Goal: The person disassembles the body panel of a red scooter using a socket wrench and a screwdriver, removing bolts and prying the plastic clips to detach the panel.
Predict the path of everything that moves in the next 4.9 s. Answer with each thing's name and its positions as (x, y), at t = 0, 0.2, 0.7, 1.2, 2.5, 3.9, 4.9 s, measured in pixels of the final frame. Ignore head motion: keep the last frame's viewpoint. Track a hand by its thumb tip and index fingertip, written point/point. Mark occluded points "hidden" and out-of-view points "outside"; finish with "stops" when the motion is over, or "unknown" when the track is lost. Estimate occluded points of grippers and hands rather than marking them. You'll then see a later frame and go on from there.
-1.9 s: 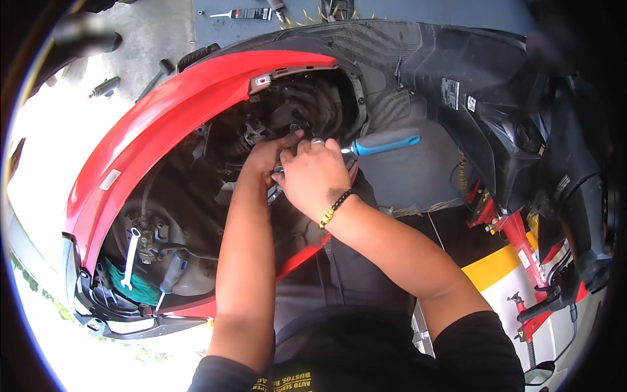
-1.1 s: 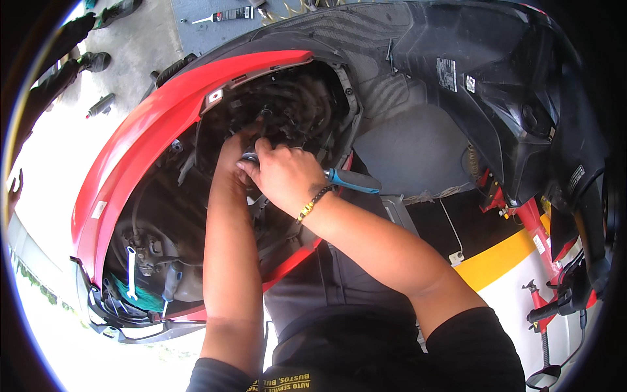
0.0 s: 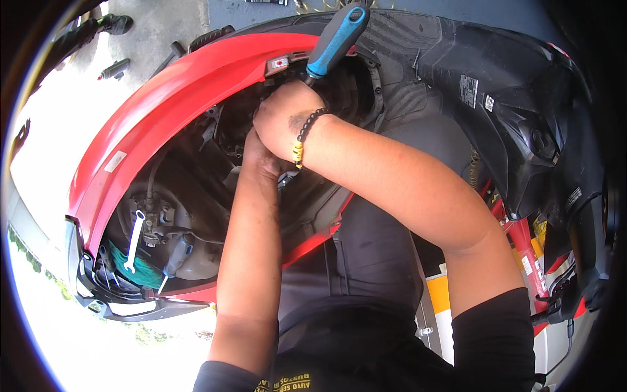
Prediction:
ratchet wrench with blue and grey handle: (312, 74) (354, 95) (358, 93) (407, 94) (409, 88) stops
chrome socket with extension bar: hidden hidden hidden hidden (276, 108) (265, 128) (270, 124)
left hand: (268, 108)/(287, 104) (288, 118)/(287, 104) (300, 100)/(289, 100) (282, 102)/(261, 96) (277, 119)/(261, 118) (292, 91)/(290, 73) (298, 93)/(293, 69)
right hand: (278, 129)/(281, 124) (284, 123)/(287, 112) (274, 111)/(284, 94) (404, 101)/(404, 79) (289, 96)/(280, 100) (289, 94)/(278, 91) (289, 101)/(283, 98)

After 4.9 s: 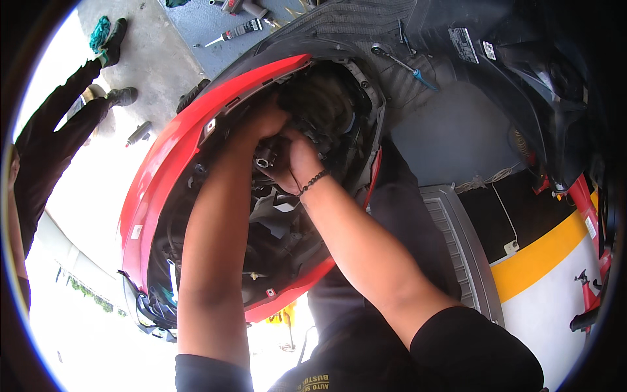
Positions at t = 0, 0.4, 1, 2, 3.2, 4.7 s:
chrome socket with extension bar: (265, 158) (265, 158) (261, 159) (257, 157) (389, 164) (402, 176)
left hand: (289, 115)/(278, 93) (291, 112)/(285, 91) (281, 112)/(278, 92) (298, 113)/(300, 89) (278, 120)/(275, 99) (275, 123)/(275, 111)
right hand: (276, 129)/(269, 129) (277, 129)/(270, 128) (264, 135)/(260, 134) (268, 133)/(261, 132) (381, 165)/(384, 169) (394, 183)/(397, 183)

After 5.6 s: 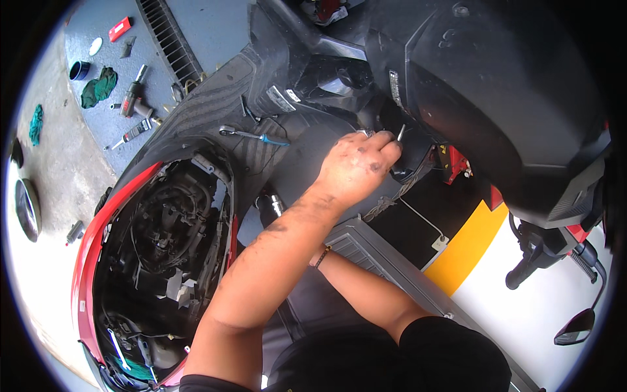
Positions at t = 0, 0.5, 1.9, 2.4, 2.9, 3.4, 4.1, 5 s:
chrome socket with extension bar: (277, 207) (279, 209) hidden hidden (174, 239) (175, 244) (198, 243) (214, 205)
left hand: (385, 159)/(391, 148) (205, 211)/(199, 205) (172, 248)/(161, 241) (177, 248)/(165, 247) (169, 250)/(163, 256) (156, 251)/(166, 243) (181, 220)/(176, 218) (184, 212)/(183, 215)
right hand: (278, 231)/(272, 227) (275, 204)/(275, 215) (162, 225)/(166, 238) (174, 224)/(171, 226) (169, 221)/(164, 227) (169, 217)/(166, 224) (188, 230)/(190, 239) (213, 212)/(215, 211)

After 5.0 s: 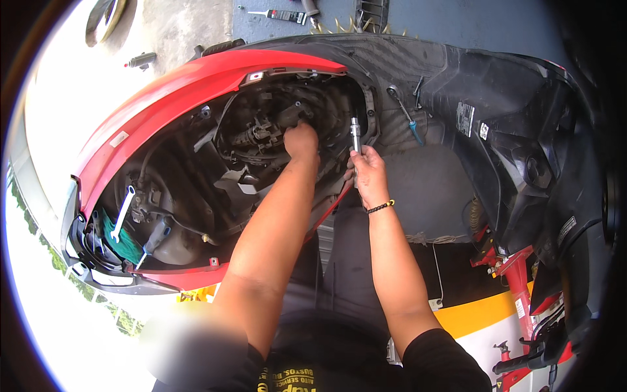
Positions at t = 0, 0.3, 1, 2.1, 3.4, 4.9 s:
chrome socket with extension bar: (357, 147) (367, 149) (364, 147) (365, 146) (370, 145) (344, 141)
left hand: (307, 123)/(300, 123) (307, 120)/(304, 120) (309, 127)/(298, 123) (309, 140)/(305, 130) (328, 135)/(328, 125) (299, 135)/(303, 131)
right hand: (352, 151)/(351, 152) (363, 152)/(361, 152) (360, 153)/(359, 152) (361, 153)/(360, 153) (367, 149)/(368, 148) (339, 151)/(341, 149)

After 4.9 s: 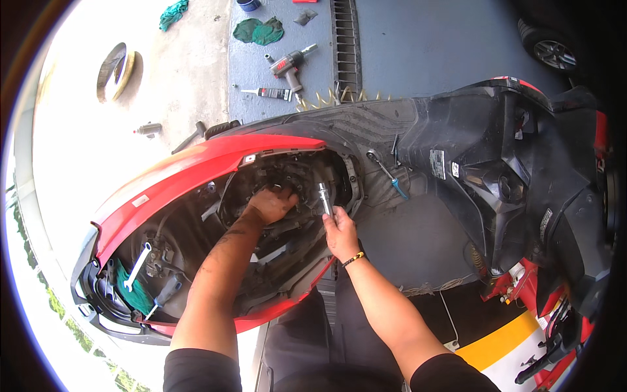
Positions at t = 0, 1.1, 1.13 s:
left hand: (287, 205)/(290, 201) (304, 193)/(301, 192) (303, 194)/(301, 192)

